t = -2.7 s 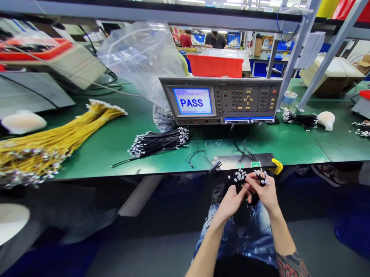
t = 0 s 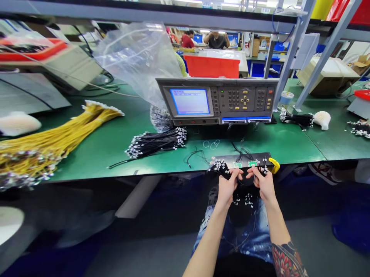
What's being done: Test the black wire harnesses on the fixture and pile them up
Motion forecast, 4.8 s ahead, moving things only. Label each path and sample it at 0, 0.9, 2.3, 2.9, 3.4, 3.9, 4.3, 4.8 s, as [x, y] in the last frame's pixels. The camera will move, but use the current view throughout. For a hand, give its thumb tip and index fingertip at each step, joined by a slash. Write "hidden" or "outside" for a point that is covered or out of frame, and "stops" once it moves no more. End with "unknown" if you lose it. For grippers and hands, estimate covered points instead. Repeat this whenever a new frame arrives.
bunch of black wire harnesses with white connectors: [224, 172] [230, 184] hidden [224, 173] [225, 181] [237, 186] [225, 183] [221, 179]
bunch of black wire harnesses with white connectors: [261, 175] [263, 181] [264, 174] [264, 174] [270, 176] [259, 184] [272, 178] [264, 174]
left hand: [242, 167]/[242, 175] [243, 180]/[248, 193] unknown
right hand: [252, 165]/[249, 171] [253, 170]/[253, 173] [252, 165]/[253, 169] [252, 165]/[252, 169] [263, 168]/[261, 177] [244, 179]/[246, 183] [268, 164]/[266, 169] [253, 166]/[253, 170]

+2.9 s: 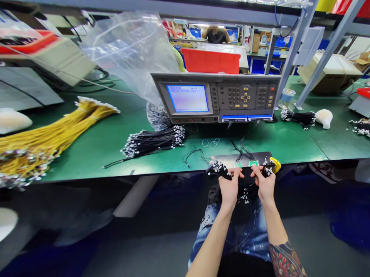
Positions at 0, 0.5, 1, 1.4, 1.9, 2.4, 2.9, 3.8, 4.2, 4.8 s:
bunch of black wire harnesses with white connectors: [224, 173] [225, 181] [237, 186] [225, 184] [221, 179] [224, 176] [224, 174] [227, 179] [234, 184] [214, 180]
bunch of black wire harnesses with white connectors: [265, 174] [272, 177] [260, 185] [274, 178] [266, 175] [265, 174] [265, 174] [270, 177] [264, 180] [265, 175]
left hand: [239, 166]/[241, 172] [245, 180]/[246, 183] [251, 187]/[249, 204] [242, 179]/[242, 185] [239, 177]/[241, 179] [242, 172]/[243, 177] [240, 169]/[241, 174] [246, 179]/[244, 185] [247, 182]/[248, 196] [234, 177]/[236, 176]
right hand: [253, 165]/[253, 169] [265, 169]/[262, 178] [245, 180]/[247, 183] [269, 165]/[268, 169] [253, 166]/[254, 170] [253, 165]/[254, 169] [253, 165]/[254, 169] [260, 170]/[258, 176] [251, 173]/[251, 175] [253, 167]/[255, 171]

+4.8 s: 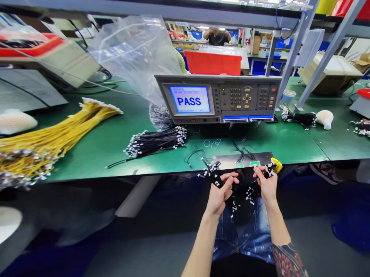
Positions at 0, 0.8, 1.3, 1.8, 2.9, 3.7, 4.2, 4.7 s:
bunch of black wire harnesses with white connectors: [216, 179] [226, 175] [225, 172] hidden [223, 182] [227, 179] [227, 174] [226, 171]
bunch of black wire harnesses with white connectors: [267, 174] [266, 173] [266, 174] [267, 174] [277, 177] [264, 174] stops
left hand: [236, 176]/[237, 175] [244, 171]/[245, 177] [242, 168]/[245, 173] unknown
right hand: [255, 166]/[256, 170] [255, 164]/[256, 169] [255, 164]/[256, 170] [255, 164]/[255, 169] [273, 164]/[269, 167] [255, 165]/[254, 172] stops

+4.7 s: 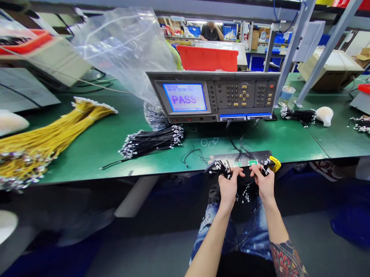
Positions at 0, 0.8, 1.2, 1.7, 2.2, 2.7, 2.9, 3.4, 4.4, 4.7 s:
bunch of black wire harnesses with white connectors: [224, 172] [235, 185] [232, 184] [225, 181] [214, 180] [224, 178] [225, 177] [225, 172] [236, 186] [237, 183]
bunch of black wire harnesses with white connectors: [263, 172] [260, 180] [264, 179] [272, 177] [264, 175] [263, 172] [263, 171] [263, 171] [262, 178] [262, 182]
left hand: [239, 166]/[241, 171] [253, 185]/[251, 194] [245, 179]/[248, 189] [240, 176]/[242, 184] [234, 179]/[234, 176] [241, 175]/[243, 179] [242, 172]/[244, 176] [240, 167]/[241, 173] [253, 186]/[252, 197] [250, 182]/[249, 194]
right hand: [253, 165]/[251, 171] [245, 175]/[248, 176] [255, 169]/[252, 171] [261, 166]/[259, 167] [255, 167]/[252, 171] [253, 165]/[252, 172] [252, 164]/[251, 171] [252, 165]/[250, 171] [247, 177]/[250, 178] [253, 172]/[251, 176]

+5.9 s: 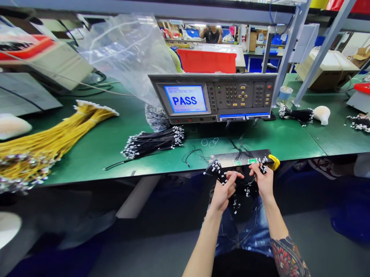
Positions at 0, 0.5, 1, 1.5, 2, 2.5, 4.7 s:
bunch of black wire harnesses with white connectors: [220, 175] [223, 171] [223, 170] [224, 178] [234, 181] [216, 179] [222, 169]
bunch of black wire harnesses with white connectors: [261, 169] [262, 169] [261, 169] [269, 173] [259, 175] [270, 172] hidden
left hand: [239, 173]/[240, 177] [240, 166]/[240, 171] [239, 164]/[240, 170] [244, 178]/[244, 180] [248, 181]/[252, 193] [235, 174]/[235, 177] [242, 165]/[243, 170]
right hand: [253, 163]/[251, 170] [252, 163]/[250, 169] [252, 163]/[250, 168] [262, 165]/[260, 173] [248, 172]/[249, 174] [261, 163]/[260, 166] unknown

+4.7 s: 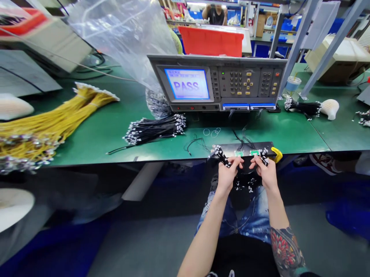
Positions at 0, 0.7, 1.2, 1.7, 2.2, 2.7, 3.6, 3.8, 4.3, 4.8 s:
bunch of black wire harnesses with white connectors: [223, 159] [210, 176] [207, 180] [204, 183] [209, 187] [219, 208] [233, 223] [235, 218] [236, 216] [234, 218]
bunch of black wire harnesses with white connectors: hidden [266, 186] [258, 201] [250, 208] [245, 206] [264, 198] [246, 203] [251, 191] [246, 194] [251, 199]
left hand: [244, 156]/[243, 162] [202, 154]/[208, 161] [198, 161]/[204, 165] [197, 164]/[202, 168] [203, 167]/[209, 171] [231, 196]/[232, 212] [253, 212]/[254, 230] [254, 208]/[255, 226] [254, 207]/[255, 224] [251, 203]/[250, 218]

